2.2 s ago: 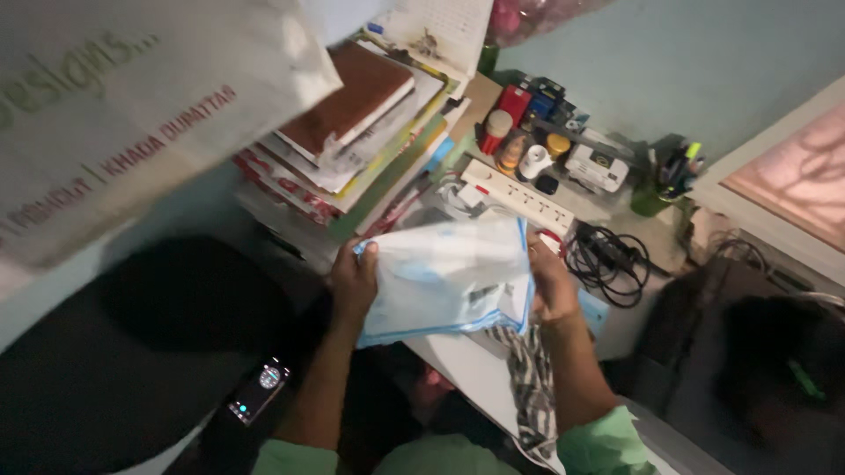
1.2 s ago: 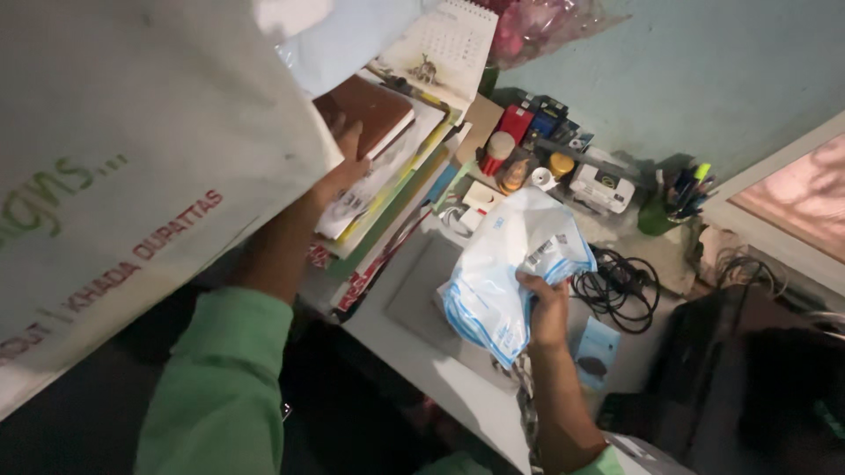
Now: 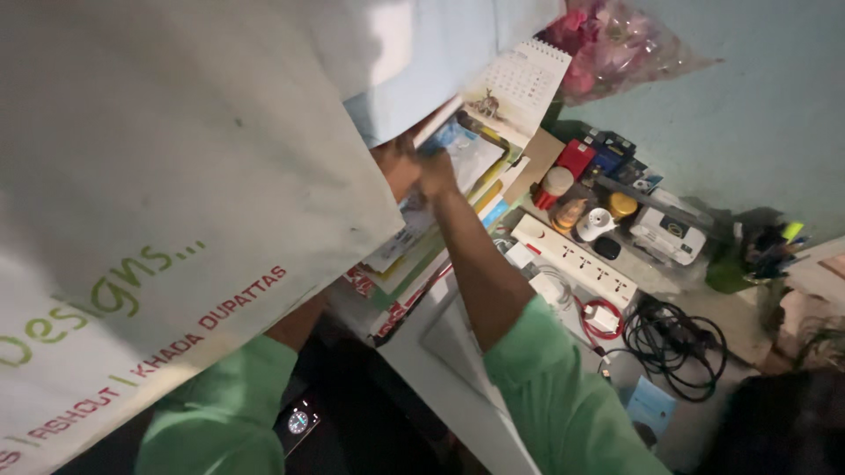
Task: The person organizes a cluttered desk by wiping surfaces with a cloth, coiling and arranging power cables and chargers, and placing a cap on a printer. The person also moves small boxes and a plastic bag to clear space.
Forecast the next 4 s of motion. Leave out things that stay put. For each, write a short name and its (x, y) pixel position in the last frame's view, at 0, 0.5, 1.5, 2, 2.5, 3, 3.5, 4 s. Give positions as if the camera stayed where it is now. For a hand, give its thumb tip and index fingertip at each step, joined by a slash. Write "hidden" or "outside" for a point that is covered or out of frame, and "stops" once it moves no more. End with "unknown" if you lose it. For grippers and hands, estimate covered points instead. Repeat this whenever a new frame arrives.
white and blue plastic bag: (459, 153) (440, 176) (502, 227) stops
brown diary: (425, 129) (386, 156) (386, 143) stops
grey and white striped cloth: (560, 465) (560, 465) (584, 434) outside outside outside outside (551, 311)
left hand: (384, 178)/(387, 153) (400, 192)/(402, 168) (552, 439)/(549, 429) (614, 442)/(606, 435) (629, 425)/(664, 463) (617, 460)/(626, 408) (649, 469)/(680, 435) (409, 299)/(401, 274)
right hand: (404, 154)/(406, 146) (412, 219)/(435, 192) (569, 472)/(611, 463) outside outside outside outside/(642, 453) (560, 295)/(545, 288)

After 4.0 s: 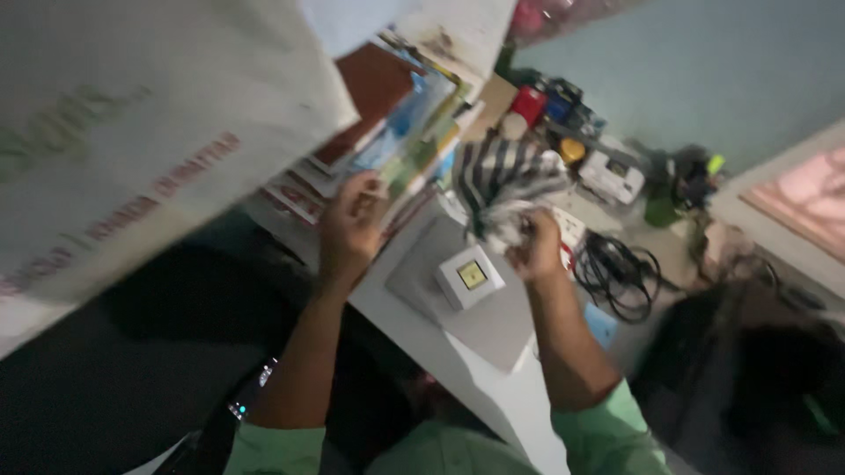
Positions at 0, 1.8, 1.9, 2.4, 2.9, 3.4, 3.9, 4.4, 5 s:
grey and white striped cloth: (504, 185) hidden (285, 300) (318, 301) (494, 370) (513, 353) (541, 314) (590, 242) (567, 283)
small white box with gold label: (469, 277) (469, 277) (469, 277) (469, 277) (460, 271) (460, 289) (477, 277) (492, 268) (446, 136)
left hand: (381, 196)/(373, 176) (248, 272)/(264, 262) (234, 279)/(262, 264) (279, 288)/(306, 280) (462, 296)/(445, 241) (438, 298)/(451, 244) (470, 297)/(473, 235) (491, 308)/(491, 222) (462, 191)/(421, 130)
right hand: (525, 208)/(510, 202) (331, 251)/(321, 236) (317, 293)/(303, 275) (345, 297)/(336, 288) (509, 367)/(502, 357) (521, 353)/(517, 347) (549, 317)/(550, 308) (558, 291)/(559, 262) (572, 297)/(573, 276)

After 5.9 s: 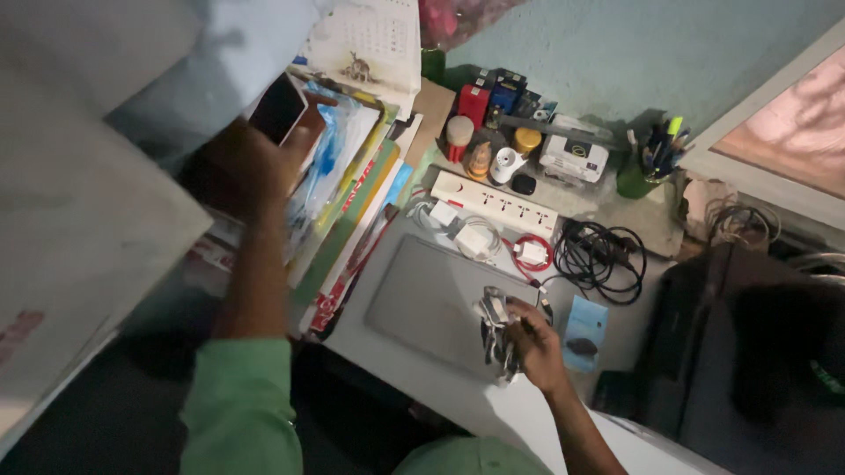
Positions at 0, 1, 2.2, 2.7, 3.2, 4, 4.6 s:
grey and white striped cloth: (496, 332) (499, 338) (481, 356) (485, 358) (494, 328) (450, 314) (342, 341)
small white box with gold label: (277, 111) (246, 115) (246, 115) (246, 115) (246, 115) hidden hidden
white desk calendar: (366, 50) (344, 29) hidden hidden (357, 51) hidden hidden
left hand: (306, 120)/(268, 104) (417, 48)/(393, 53) unknown
right hand: (513, 327)/(508, 310) (512, 338)/(510, 319) (492, 353)/(489, 337) (496, 354)/(493, 337) (485, 345)/(492, 318) (436, 329)/(447, 303) (345, 370)/(336, 344)

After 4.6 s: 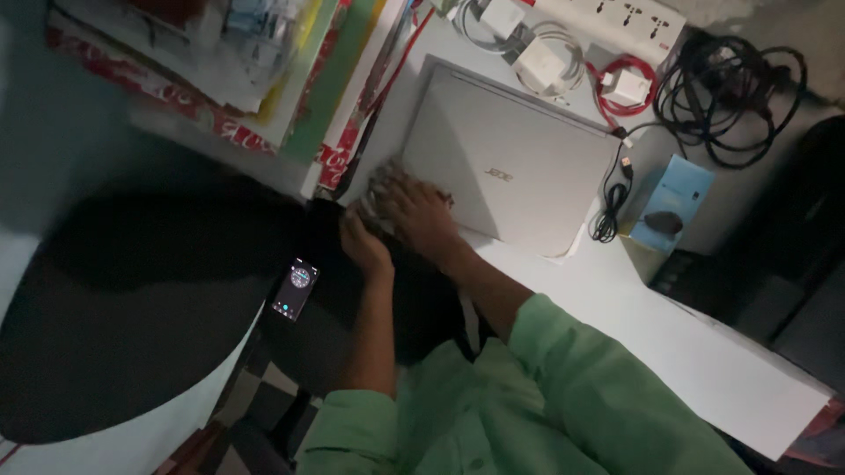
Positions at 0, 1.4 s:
grey and white striped cloth: (389, 191) (605, 354)
left hand: (350, 215)/(355, 203) (366, 384)/(370, 384)
right hand: (397, 226)/(382, 195) (582, 364)/(603, 356)

